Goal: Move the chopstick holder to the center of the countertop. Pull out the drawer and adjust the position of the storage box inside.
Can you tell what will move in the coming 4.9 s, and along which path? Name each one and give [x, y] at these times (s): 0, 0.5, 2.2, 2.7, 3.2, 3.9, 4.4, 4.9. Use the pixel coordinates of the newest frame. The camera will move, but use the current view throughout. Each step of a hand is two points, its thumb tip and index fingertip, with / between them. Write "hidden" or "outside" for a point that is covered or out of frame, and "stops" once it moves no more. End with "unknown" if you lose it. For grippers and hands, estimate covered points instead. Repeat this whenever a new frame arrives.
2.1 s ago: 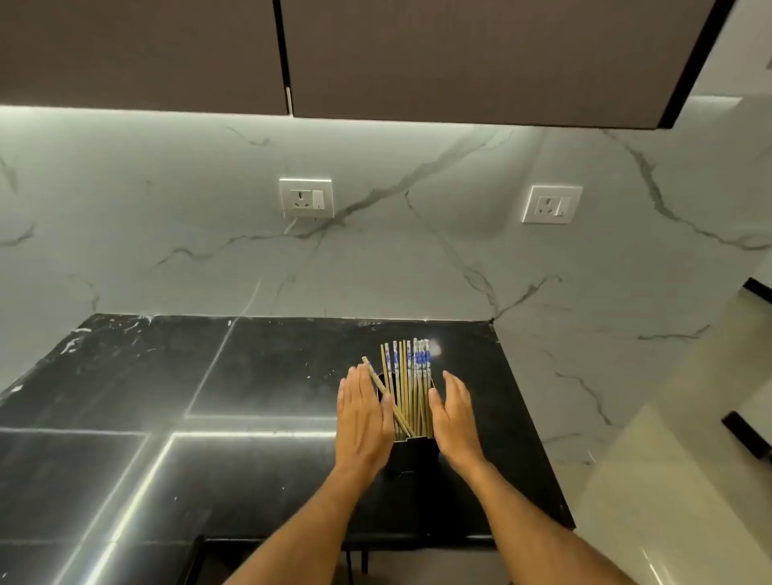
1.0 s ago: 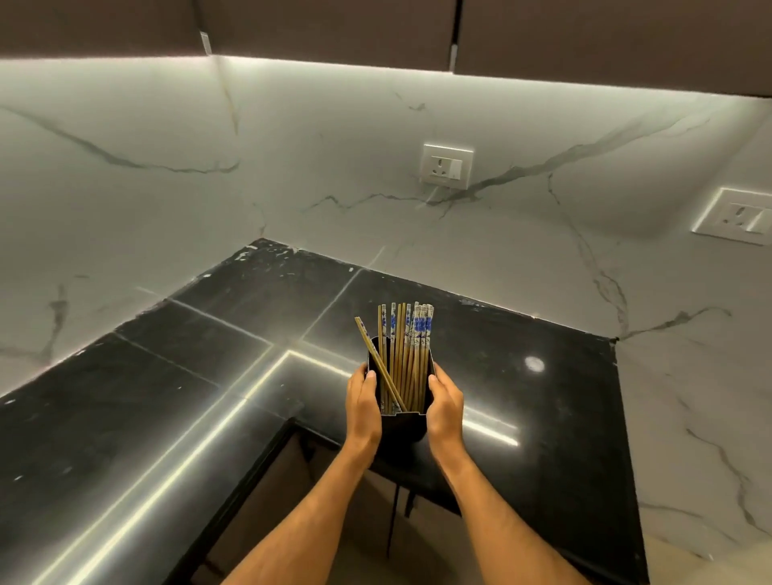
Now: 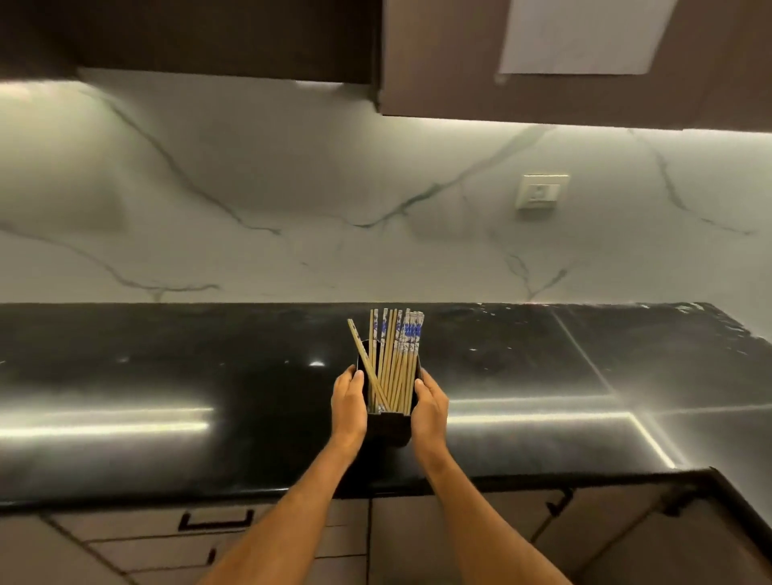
black chopstick holder: [388, 420] [264, 403] [242, 387] stops
brown drawer with white interior: [223, 521] [223, 521] [223, 521] [218, 520] [224, 532] outside outside outside
bunch of blue-patterned wooden chopsticks: [381, 362] [253, 353] [234, 340] stops
bunch of blue-patterned wooden chopsticks: [408, 362] [277, 349] [258, 336] stops
left hand: [358, 371]/[357, 363] [231, 368]/[238, 365] [138, 525]/[150, 498] [198, 549]/[211, 531] [208, 551]/[221, 521] outside outside outside
right hand: [419, 381]/[403, 367] [287, 366]/[270, 357] [200, 527]/[210, 504] [231, 548]/[232, 525] [214, 537]/[223, 536] outside outside outside

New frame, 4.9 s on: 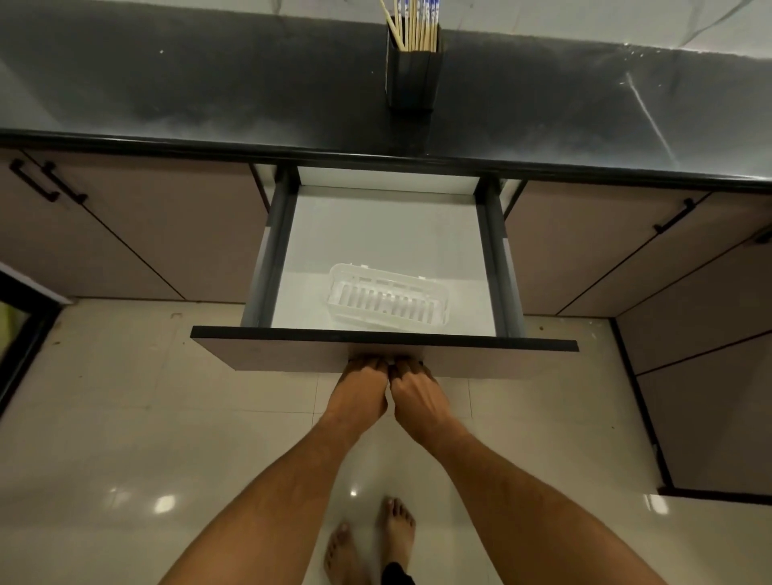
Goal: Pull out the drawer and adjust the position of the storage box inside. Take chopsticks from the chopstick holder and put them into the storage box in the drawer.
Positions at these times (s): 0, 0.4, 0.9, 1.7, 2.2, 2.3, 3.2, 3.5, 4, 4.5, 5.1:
clear slotted plastic storage box: [387, 299] [387, 299] [387, 299] [388, 292] [388, 288] [389, 288] [392, 262] hidden hidden hidden hidden
bunch of blue-patterned wooden chopsticks: [403, 24] [403, 24] [403, 24] [403, 24] [403, 24] [403, 24] [403, 24] [403, 24] [403, 24] [400, 5] [397, 10]
bunch of blue-patterned wooden chopsticks: [427, 24] [427, 24] [427, 24] [427, 24] [427, 24] [427, 24] [427, 24] [427, 24] [427, 24] [427, 24] outside
left hand: [387, 385]/[390, 360] [373, 361]/[382, 346] [348, 295]/[352, 283] [328, 296]/[329, 293] [331, 298]/[328, 294] [331, 297]/[328, 292] [386, 74]/[370, 37] [386, 2]/outside [384, 11]/[383, 7] [400, 14]/[404, 18] [398, 19]/[404, 18]
right hand: [399, 397]/[389, 373] [419, 369]/[409, 340] [429, 307]/[430, 285] [450, 298]/[446, 292] [441, 296]/[442, 287] [440, 295]/[442, 287] [439, 92]/[462, 63] [430, 17]/outside [401, 15]/[411, 0] [400, 11]/[401, 6] [401, 44]/[394, 38]

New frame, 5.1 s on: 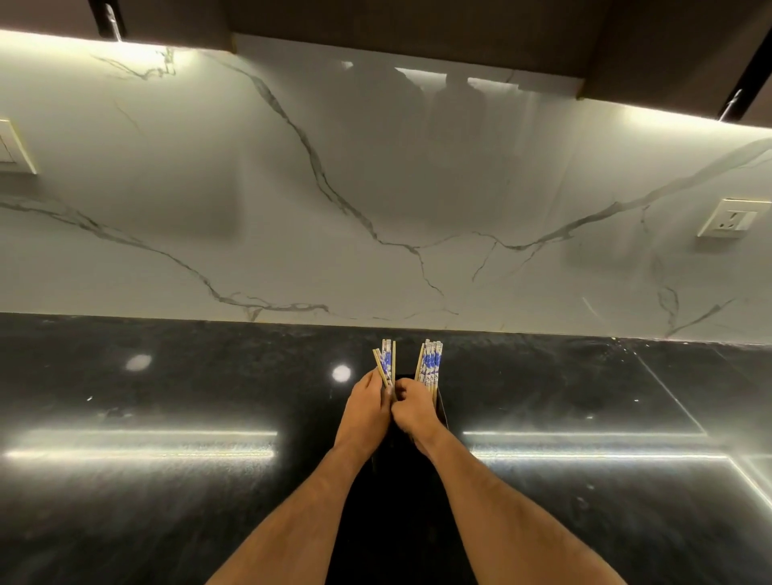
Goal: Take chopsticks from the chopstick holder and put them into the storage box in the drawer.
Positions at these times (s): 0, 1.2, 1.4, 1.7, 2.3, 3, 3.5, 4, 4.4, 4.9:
bunch of blue-patterned wooden chopsticks: [387, 373] [394, 376] [410, 337] [422, 394] [442, 449] [454, 476] [456, 499] [454, 510] [451, 524] [446, 534]
bunch of blue-patterned wooden chopsticks: [429, 368] [432, 420] stops
left hand: [389, 385]/[396, 382] [380, 366]/[370, 349] [413, 356]/[418, 346] [431, 413]/[446, 420] [453, 468]/[462, 470] [473, 507]/[482, 510] [477, 533]/[487, 543] [471, 540]/[486, 556] [469, 555]/[482, 571] [467, 566]/outside
right hand: [393, 404]/[384, 398] [383, 367]/[385, 358] [402, 329]/[399, 323] [420, 372]/[413, 366] [444, 411]/[458, 402] [475, 394]/[462, 385] [484, 390]/[462, 385] [482, 402]/[463, 395] [478, 416]/[461, 404] [473, 418]/[458, 400]

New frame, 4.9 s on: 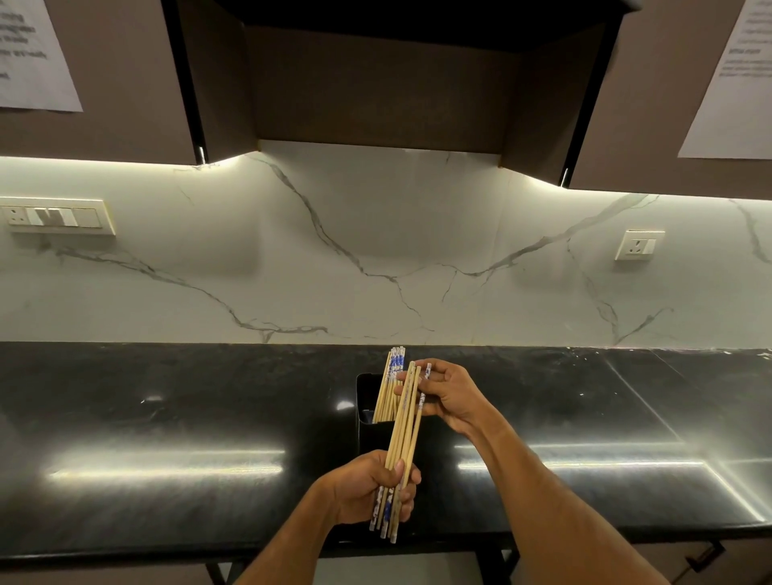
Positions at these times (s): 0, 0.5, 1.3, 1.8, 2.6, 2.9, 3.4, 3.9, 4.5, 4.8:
bunch of blue-patterned wooden chopsticks: [399, 450] [401, 448] [376, 364] [362, 363] [403, 391] [421, 412] [439, 415] [426, 437] outside outside
left hand: [412, 467]/[419, 480] [406, 469]/[412, 481] [391, 383]/[408, 375] [371, 362]/[380, 361] [414, 400]/[424, 402] [437, 423]/[445, 430] [437, 434]/[446, 445] [431, 454]/[441, 467] outside outside
right hand: [416, 376]/[408, 368] [419, 375]/[417, 370] [388, 411]/[366, 402] [417, 421]/[406, 392] [422, 364]/[403, 379] [410, 391]/[401, 388] [429, 392]/[421, 388] [410, 414]/[403, 413] outside outside

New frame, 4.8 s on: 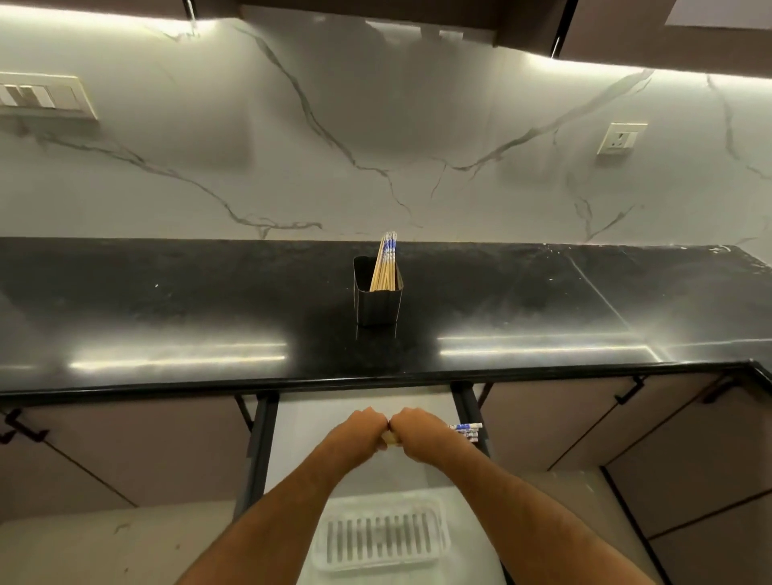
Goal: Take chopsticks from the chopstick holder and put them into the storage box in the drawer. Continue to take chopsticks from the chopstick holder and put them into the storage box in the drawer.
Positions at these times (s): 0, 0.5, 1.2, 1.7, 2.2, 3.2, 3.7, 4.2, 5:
bunch of blue-patterned wooden chopsticks: [404, 434] [406, 492] [380, 523] [379, 547] [381, 545] [379, 545] [379, 545] [379, 545] hidden
left hand: [381, 439]/[378, 438] [368, 490]/[373, 499] [344, 528]/[347, 538] [350, 556]/[354, 555] [345, 540]/[353, 534] [293, 528]/[297, 550] [311, 523]/[315, 544] [328, 428]/[318, 423] [383, 257]/[383, 260]
right hand: [405, 440]/[401, 435] [443, 490]/[436, 491] [418, 520]/[407, 516] [410, 539]/[403, 538] [422, 527]/[412, 524] [442, 498]/[440, 525] [441, 507]/[441, 529] [417, 422]/[430, 414] [387, 268]/[386, 266]

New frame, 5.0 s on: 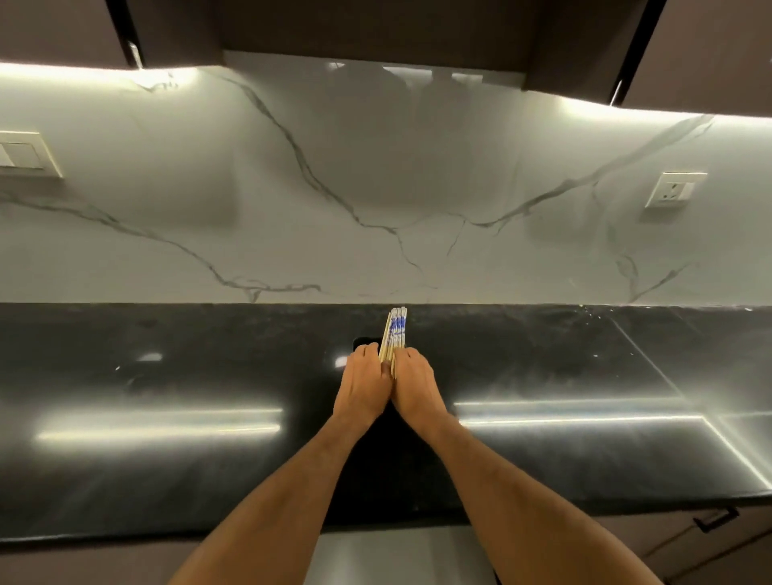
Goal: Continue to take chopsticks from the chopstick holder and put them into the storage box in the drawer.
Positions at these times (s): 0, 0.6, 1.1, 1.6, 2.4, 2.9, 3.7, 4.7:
bunch of blue-patterned wooden chopsticks: [393, 341] [395, 341] [394, 339] [391, 340] [393, 340] [400, 308] [386, 391] [361, 339]
single wooden chopstick: hidden hidden hidden hidden hidden hidden [445, 284] [412, 377]
left hand: [388, 354]/[389, 356] [381, 358]/[388, 356] [379, 361]/[387, 362] [375, 356]/[381, 346] [388, 345]/[396, 340] [398, 315]/[412, 324] [376, 431]/[395, 438] [379, 363]/[391, 365]
right hand: [394, 366]/[393, 361] [389, 352]/[379, 362] [388, 356]/[389, 352] [387, 358]/[386, 355] [383, 341]/[387, 335] [397, 291]/[403, 281] [463, 244]/[468, 245] [406, 401]/[406, 400]

